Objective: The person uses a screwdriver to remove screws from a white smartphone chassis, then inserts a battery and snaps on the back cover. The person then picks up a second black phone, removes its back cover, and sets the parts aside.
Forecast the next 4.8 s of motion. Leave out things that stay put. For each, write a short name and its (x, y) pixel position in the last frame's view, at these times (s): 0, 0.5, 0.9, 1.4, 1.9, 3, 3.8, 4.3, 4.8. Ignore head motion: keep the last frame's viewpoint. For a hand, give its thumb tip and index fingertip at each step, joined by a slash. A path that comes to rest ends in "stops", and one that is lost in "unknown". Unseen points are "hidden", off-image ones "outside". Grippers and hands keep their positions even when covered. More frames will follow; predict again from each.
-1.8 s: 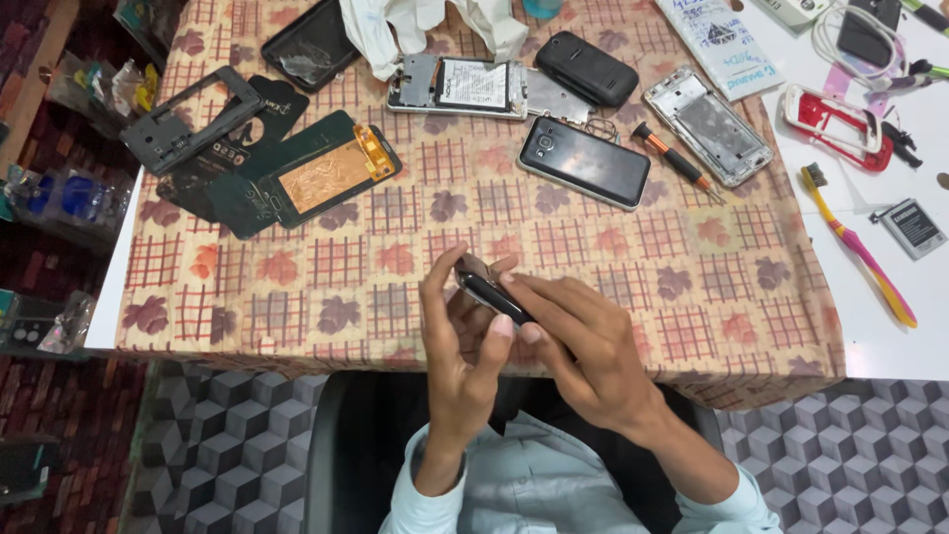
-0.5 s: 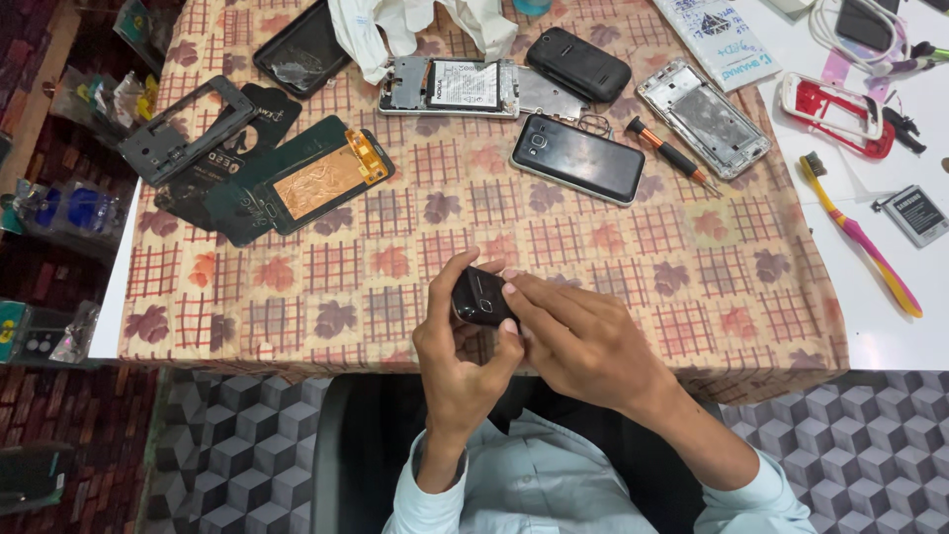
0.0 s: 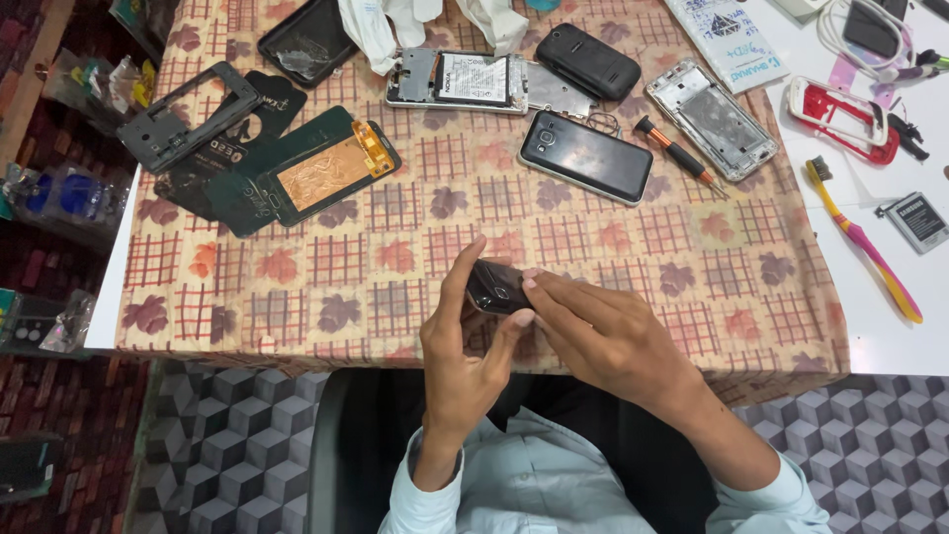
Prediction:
small black feature phone: (501, 289) (505, 293) (520, 300) (548, 286) (547, 289) (528, 293) (528, 272) (542, 267) (553, 264)
left hand: (530, 309)/(482, 240) (529, 314)/(490, 246) (513, 321)/(475, 277) (548, 327)/(502, 310) (540, 319)/(519, 244) (526, 320)/(522, 233) (535, 313)/(492, 219) (559, 309)/(509, 221) (574, 315)/(530, 227)
right hand: (544, 319)/(531, 282) (541, 333)/(535, 290) (570, 295)/(563, 264) (563, 300)/(585, 210) (567, 329)/(559, 271) (529, 318)/(534, 275) (540, 307)/(539, 262) (559, 293)/(555, 247) (569, 284)/(566, 236)

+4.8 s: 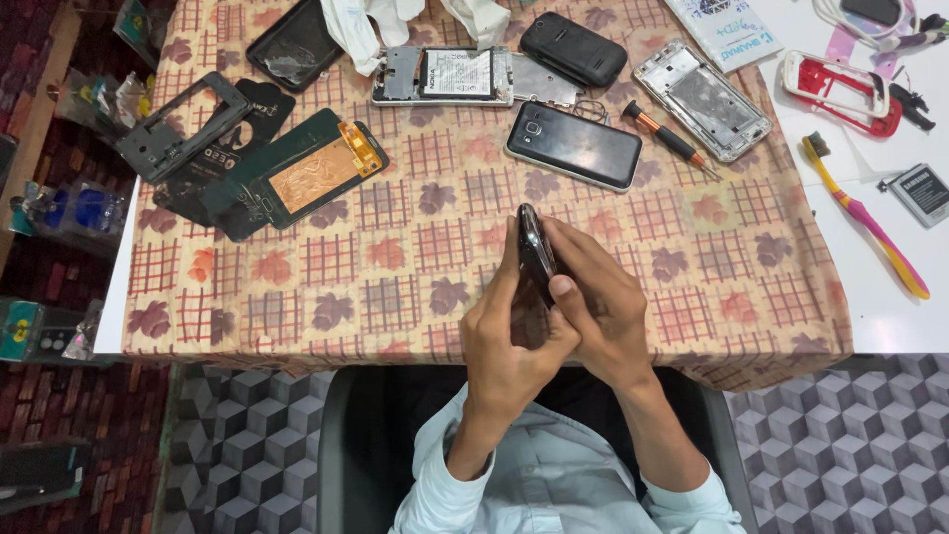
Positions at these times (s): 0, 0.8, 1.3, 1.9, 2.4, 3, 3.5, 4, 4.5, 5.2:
small black feature phone: (538, 258) (578, 244) (592, 243) (607, 250) (583, 237) (598, 249) (598, 252) (582, 262) (593, 253) (593, 264)
black phone back cover: hidden (544, 251) (519, 231) (421, 198) (424, 208) stops
red phone battery: hidden (576, 244) (594, 233) (605, 243) (581, 234) (585, 240) (585, 240) (566, 255) (589, 240) (502, 223)
left hand: (562, 307)/(512, 222) (568, 322)/(525, 222) (508, 281)/(468, 188) (393, 218)/(395, 178) (417, 254)/(409, 222) (567, 276)/(544, 206) (564, 270)/(540, 203) (559, 274)/(530, 185) (560, 277)/(530, 196) (510, 245)/(496, 224)
right hand: (554, 277)/(550, 230) (603, 242)/(605, 187) (574, 247)/(606, 165) (592, 249)/(597, 202) (572, 262)/(576, 200) (621, 255)/(605, 233) (625, 256)/(605, 241) (559, 242)/(546, 226) (560, 248)/(566, 227) (491, 208)/(485, 195)

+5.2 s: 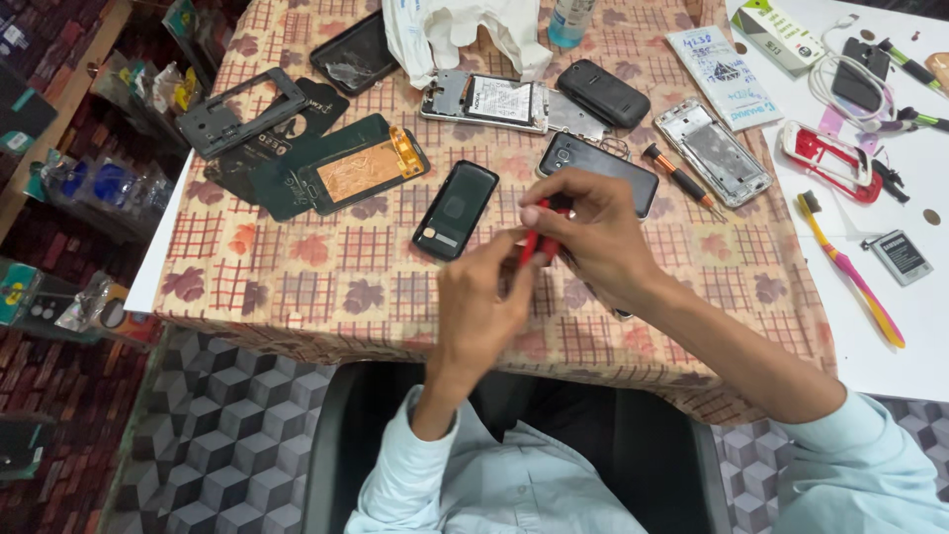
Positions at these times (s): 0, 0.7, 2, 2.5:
red phone battery: (537, 231) (506, 237) (518, 239) (518, 239)
left hand: (543, 252)/(531, 231) (542, 453)/(538, 435) (529, 426)/(536, 413) (525, 433)/(523, 421)
right hand: (527, 217)/(523, 204) (506, 227)/(503, 207) (704, 357)/(711, 347) (704, 349)/(713, 333)

